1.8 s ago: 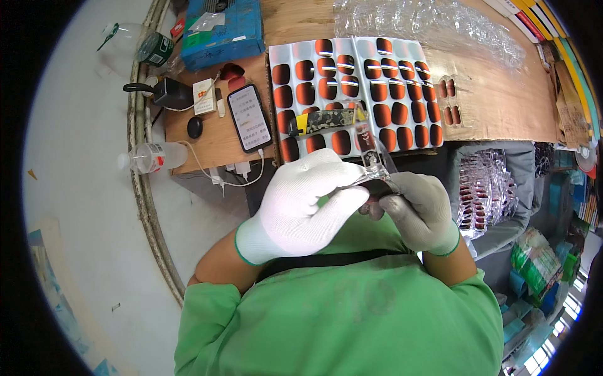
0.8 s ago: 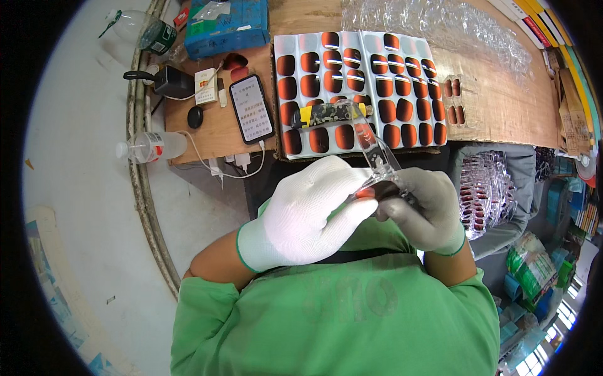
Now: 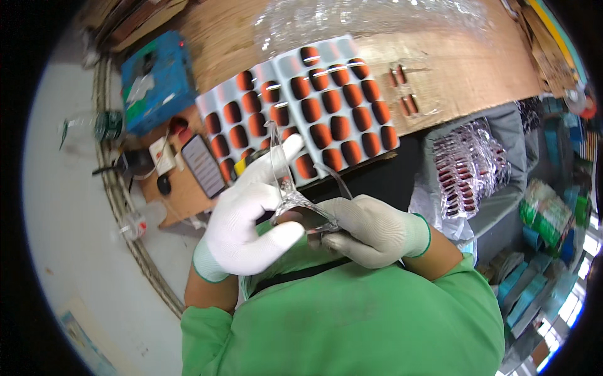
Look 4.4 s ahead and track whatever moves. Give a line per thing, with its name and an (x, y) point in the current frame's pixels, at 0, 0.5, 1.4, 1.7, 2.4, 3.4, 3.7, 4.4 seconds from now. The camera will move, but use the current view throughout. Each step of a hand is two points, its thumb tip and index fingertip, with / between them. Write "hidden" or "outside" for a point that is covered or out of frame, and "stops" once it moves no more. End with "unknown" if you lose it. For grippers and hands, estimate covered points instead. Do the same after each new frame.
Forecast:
clear-framed sunglasses: (301, 207) (411, 90) stops
clear-framed sunglasses: hidden hidden (226, 101) (248, 160) (326, 208) (307, 195) (307, 196) (385, 126)
orange-black gradient lens: (301, 219) (408, 79) (407, 73) stops
orange-black gradient lens: (310, 55) (310, 55) (313, 59) (305, 168) (321, 234) (298, 224) (298, 218) (369, 141)
orange-black gradient lens: (245, 81) (245, 81) (245, 81) (245, 81) (245, 81) (245, 81) (245, 81) (232, 58)
left hand: (290, 227)/(291, 212) (272, 56)/(257, 45) (239, 116)/(247, 106) (242, 192)/(246, 176) (310, 241)/(315, 229) (284, 224)/(287, 199) (287, 226)/(285, 195) (234, 59)/(229, 57)
right hand: (333, 240)/(303, 208) (395, 100)/(415, 89) (315, 59)/(320, 49) (314, 169)/(321, 159) (341, 231)/(335, 219) (311, 224)/(313, 212) (307, 220)/(316, 203) (379, 158)/(369, 106)

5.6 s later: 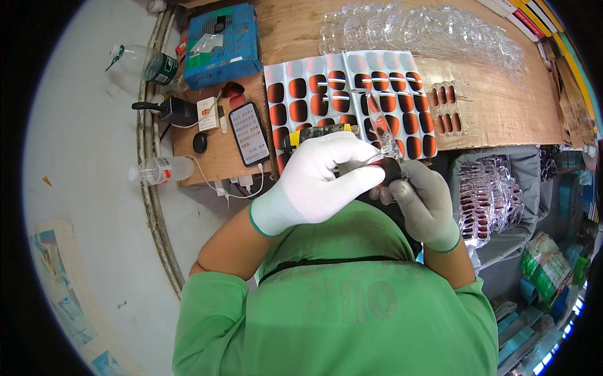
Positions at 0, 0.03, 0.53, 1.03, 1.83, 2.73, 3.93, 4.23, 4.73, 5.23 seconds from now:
clear-framed sunglasses: (388, 162) (390, 162) (395, 170) (403, 197) (380, 175) (463, 107) stops
clear-framed sunglasses: hidden hidden hidden hidden hidden (317, 18) (362, 155) (391, 201) (378, 168) (365, 171)
orange-black gradient lens: (386, 170) (388, 170) (389, 181) (401, 205) (386, 167) (460, 93) stops
orange-black gradient lens: (363, 83) (363, 83) (363, 83) (363, 83) (363, 83) (363, 83) (370, 162) (398, 207) (387, 173) (377, 177)
left hand: (375, 177)/(376, 171) (375, 176)/(375, 171) (372, 189)/(370, 182) (380, 218)/(374, 207) (374, 155)/(384, 144) (326, 31)/(321, 29) (347, 176)/(356, 159) (376, 216)/(377, 206) (368, 183)/(371, 172) (354, 189)/(358, 184)
right hand: (397, 184)/(384, 179) (397, 183)/(385, 178) (400, 188)/(388, 185) (408, 207)/(393, 199) (406, 174)/(396, 155) (377, 91)/(379, 79) (382, 164)/(384, 141) (409, 204)/(402, 199) (398, 171)/(395, 173) (388, 179)/(386, 179)

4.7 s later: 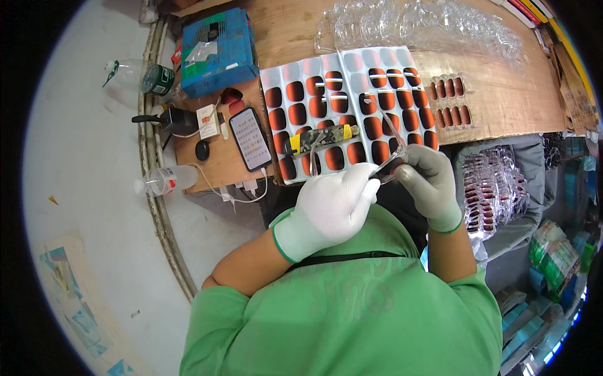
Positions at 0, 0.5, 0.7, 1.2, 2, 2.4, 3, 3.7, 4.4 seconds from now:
clear-framed sunglasses: (379, 169) (368, 172) (365, 172) (366, 190) (378, 188) (417, 153) (388, 170) (394, 177) (388, 182)
orange-black gradient lens: (388, 173) (377, 179) (371, 177) (370, 197) (400, 192) (425, 170) hidden hidden hidden
orange-black gradient lens: (334, 81) (334, 81) (334, 81) (334, 81) (334, 79) (334, 78) (384, 175) (390, 187) (383, 191)
left hand: (369, 185)/(372, 173) (355, 192)/(359, 186) (350, 191)/(353, 183) (352, 205)/(359, 181) (365, 119)/(359, 111) (335, 79)/(325, 73) (368, 180)/(365, 165) (373, 192)/(376, 184) (371, 202)/(374, 187)
right hand: (398, 171)/(396, 172) (388, 180)/(387, 180) (381, 180)/(381, 178) (376, 208)/(383, 192) (411, 202)/(410, 191) (426, 187)/(425, 132) (393, 195)/(387, 195) (400, 195)/(385, 189) (387, 203)/(381, 189)

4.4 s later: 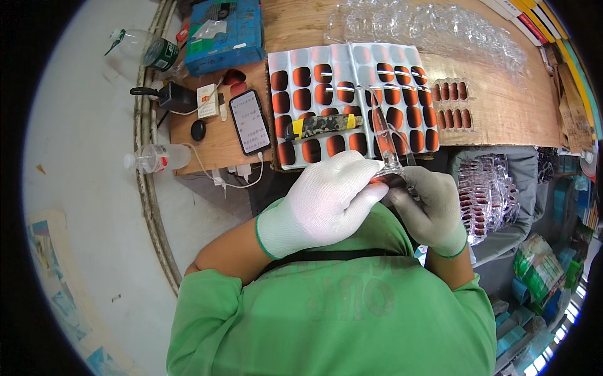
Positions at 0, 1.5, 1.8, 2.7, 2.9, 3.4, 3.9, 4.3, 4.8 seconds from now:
clear-framed sunglasses: (392, 173) (445, 103) (457, 106) stops
orange-black gradient lens: (388, 180) (445, 91) (455, 93) stops
left hand: (376, 190)/(380, 175) (405, 183)/(414, 171) (399, 195)/(405, 181) (391, 205)/(396, 189) (392, 208)/(397, 193) (380, 190)/(385, 169) outside/(327, 9) (374, 14)/(337, 12) (337, 6)/(337, 15)
right hand: (391, 192)/(386, 177) (451, 100)/(447, 101) (457, 98)/(458, 97) (381, 320)/(438, 298) (380, 327)/(420, 308) (405, 260)/(420, 248) (481, 49)/(486, 48) (493, 35)/(499, 38) (477, 38)/(486, 46)

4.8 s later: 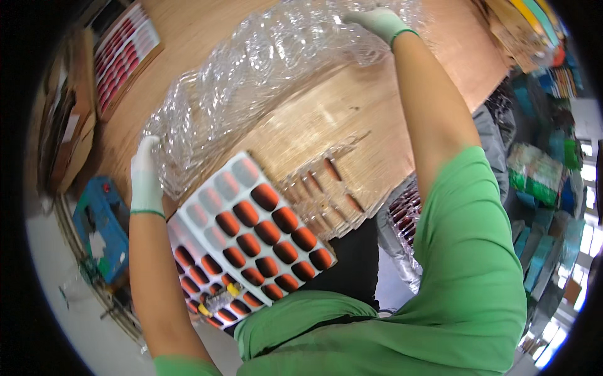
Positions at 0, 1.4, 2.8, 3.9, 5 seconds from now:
clear-framed sunglasses: hidden (238, 352) (251, 354) (255, 348) (246, 356)
pile of clear glasses frames: (259, 66) (209, 117) stops
orange-black gradient lens: (227, 224) (232, 235) (264, 349) (267, 341) (257, 351)
left hand: (154, 138)/(165, 140) (237, 353)/(234, 352) (253, 366)/(251, 356) (255, 357)/(250, 347) (247, 361)/(241, 355)
right hand: (344, 22)/(365, 20) (225, 250)/(223, 243) (272, 357)/(265, 348) (267, 351)/(263, 343) (256, 359)/(247, 353)

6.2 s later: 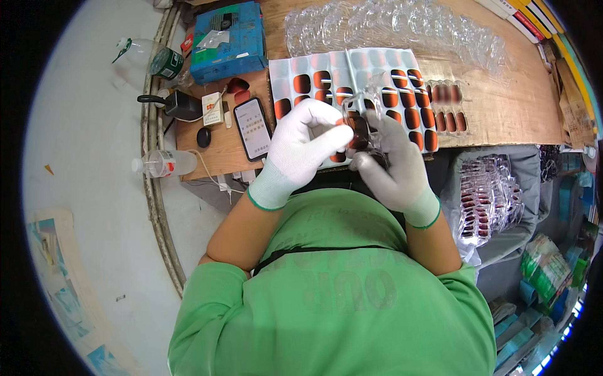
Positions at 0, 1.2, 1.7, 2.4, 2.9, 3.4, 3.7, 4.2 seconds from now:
clear-framed sunglasses: (366, 127) (385, 153) (388, 173) (396, 151) (465, 111) stops
orange-black gradient lens: (354, 130) (386, 159) (390, 179) (387, 158) (462, 98) stops
left hand: (342, 133)/(336, 123) (375, 164)/(375, 161) (375, 189)/(376, 185) (374, 169)/(377, 161) (380, 185)/(387, 170) (304, 245)/(307, 231) (287, 270)/(292, 246) (286, 239)/(292, 224)
right hand: (367, 158)/(366, 125) (398, 171)/(384, 165) (402, 183)/(387, 179) (393, 175)/(389, 160) (466, 106)/(467, 102) (410, 186)/(407, 175) (375, 251)/(368, 231) (368, 241)/(362, 213)

